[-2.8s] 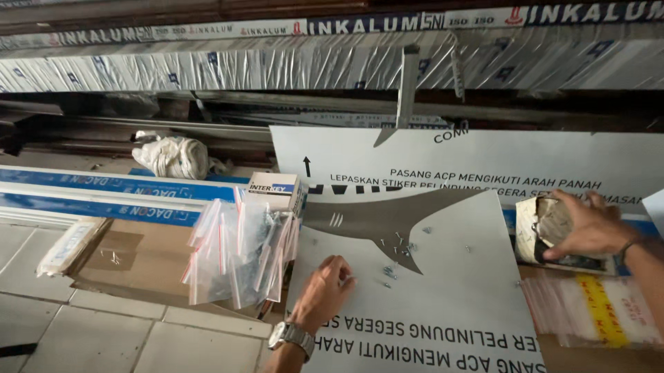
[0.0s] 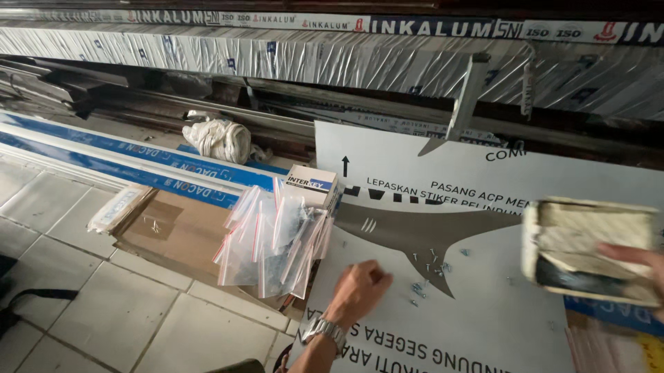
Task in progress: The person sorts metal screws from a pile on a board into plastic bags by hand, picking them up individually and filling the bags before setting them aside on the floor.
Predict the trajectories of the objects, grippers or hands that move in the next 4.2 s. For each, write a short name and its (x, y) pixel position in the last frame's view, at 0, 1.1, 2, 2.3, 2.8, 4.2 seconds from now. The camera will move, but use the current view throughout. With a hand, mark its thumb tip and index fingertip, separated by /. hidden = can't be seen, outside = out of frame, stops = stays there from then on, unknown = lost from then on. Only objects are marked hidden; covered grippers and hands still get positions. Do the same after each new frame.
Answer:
worn cream cardboard screw box: (591, 249) (464, 231) (489, 243) (488, 249) (495, 260) (505, 288)
left hand: (392, 279)/(387, 285) (463, 246)/(433, 202) (474, 267)/(466, 215) (476, 281)/(466, 223) (469, 290)/(477, 229) (461, 294)/(496, 256)
right hand: (580, 240)/(567, 259) (460, 252)/(460, 217) (502, 282)/(503, 221) (501, 283)/(505, 225) (505, 294)/(517, 236) (527, 306)/(535, 253)

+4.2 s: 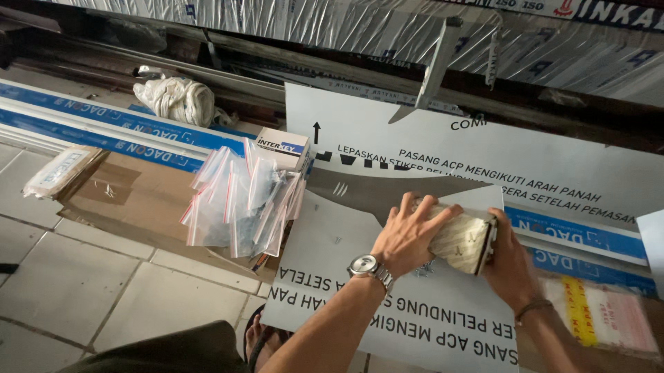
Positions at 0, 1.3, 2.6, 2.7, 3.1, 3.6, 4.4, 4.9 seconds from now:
worn cream cardboard screw box: (462, 239) (456, 231) (457, 234) (454, 230) (455, 229) (452, 240) (455, 222) (458, 240)
left hand: (423, 247)/(456, 210) (419, 233)/(447, 203) (423, 236)/(451, 204) (421, 238)/(446, 200) (418, 239)/(439, 203) (411, 239)/(446, 217) (420, 241)/(441, 192) (419, 245)/(455, 216)
right hand: (479, 255)/(488, 209) (468, 247)/(488, 202) (473, 247)/(491, 208) (480, 247)/(487, 202) (479, 244)/(485, 197) (469, 258)/(492, 216) (482, 240)/(481, 192) (471, 254)/(493, 221)

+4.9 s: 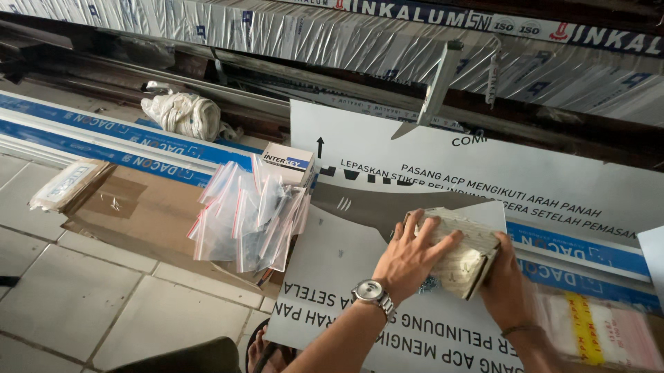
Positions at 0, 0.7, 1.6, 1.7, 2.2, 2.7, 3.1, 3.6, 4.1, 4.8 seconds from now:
worn cream cardboard screw box: (461, 255) (457, 236) (454, 252) (453, 256) (457, 234) (448, 221) (449, 222) (452, 231) (453, 241) (458, 242)
left hand: (421, 259)/(457, 232) (426, 252)/(445, 207) (420, 255)/(448, 229) (417, 258)/(445, 233) (426, 257)/(446, 201) (421, 251)/(436, 190) (424, 245)/(438, 191) (415, 242)/(438, 203) (422, 243)/(441, 210) (430, 249)/(451, 208)
right hand: (473, 269)/(494, 236) (484, 257)/(486, 210) (472, 272)/(490, 232) (474, 276)/(489, 235) (466, 262)/(483, 210) (458, 252)/(471, 196) (462, 249)/(474, 197) (467, 259)/(476, 209) (465, 262)/(480, 218) (469, 265)/(488, 220)

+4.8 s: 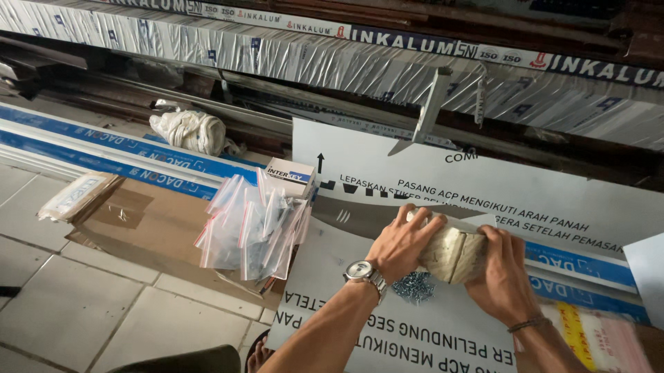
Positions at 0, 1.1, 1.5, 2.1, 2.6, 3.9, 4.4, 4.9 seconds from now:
worn cream cardboard screw box: (451, 252) (443, 253) (448, 250) (448, 250) (447, 248) (460, 237) (465, 239) (468, 236)
left hand: (425, 258)/(445, 219) (412, 253)/(432, 223) (420, 255)/(436, 221) (418, 256)/(433, 221) (416, 253)/(430, 223) (430, 249)/(429, 215) (429, 252)/(431, 217) (438, 252)/(432, 215)
right hand: (463, 274)/(479, 230) (460, 272)/(470, 231) (460, 272)/(473, 229) (461, 272)/(472, 229) (457, 270)/(471, 229) (448, 264)/(455, 244) (459, 269)/(451, 264) (460, 266)/(452, 253)

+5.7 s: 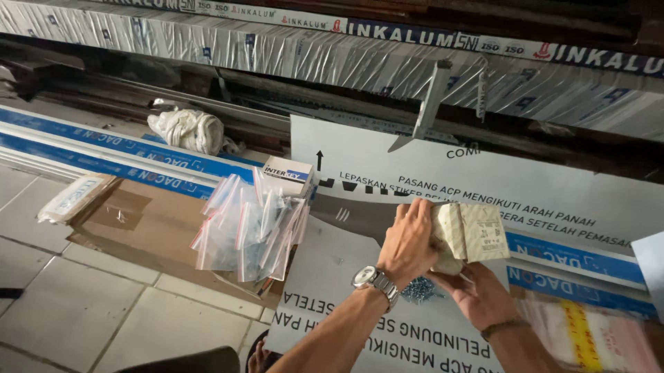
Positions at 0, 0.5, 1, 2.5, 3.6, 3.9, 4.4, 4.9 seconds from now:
worn cream cardboard screw box: (468, 234) (465, 233) (472, 236) (465, 226) (477, 220) (529, 223) hidden hidden
left hand: (427, 247)/(429, 210) (429, 247)/(430, 210) (434, 242)/(438, 211) (421, 241)/(426, 210) (453, 211)/(428, 190) (382, 218)/(371, 226) (354, 233)/(352, 235) (360, 240)/(355, 243)
right hand: (455, 263)/(450, 245) (452, 264)/(462, 268) (457, 255)/(450, 259) (449, 259)/(449, 264) (486, 209)/(478, 210) (547, 214)/(543, 211) unknown

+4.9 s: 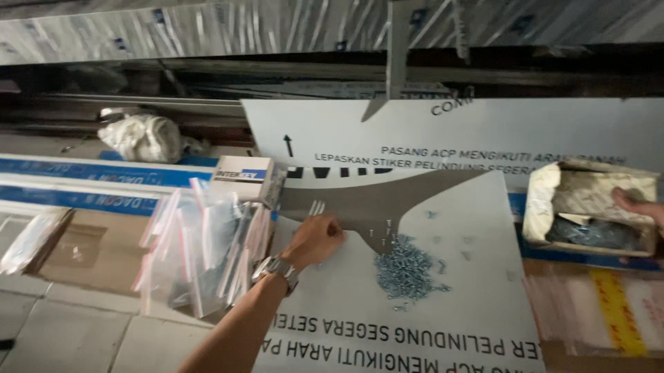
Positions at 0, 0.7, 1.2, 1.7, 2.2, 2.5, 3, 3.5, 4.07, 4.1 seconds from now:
worn cream cardboard screw box: hidden (590, 222) (586, 225) (575, 235) stops
small clear zip bag: hidden hidden hidden hidden hidden hidden hidden (379, 216) (358, 250) (358, 251)
left hand: (342, 235)/(339, 239) (347, 234)/(341, 236) (344, 232)/(339, 239) (345, 253)/(346, 256) (351, 261)/(350, 261) (350, 263)/(350, 263) (353, 257)/(352, 260) (370, 219)/(376, 243) (357, 246)/(363, 247) (357, 247)/(364, 248)

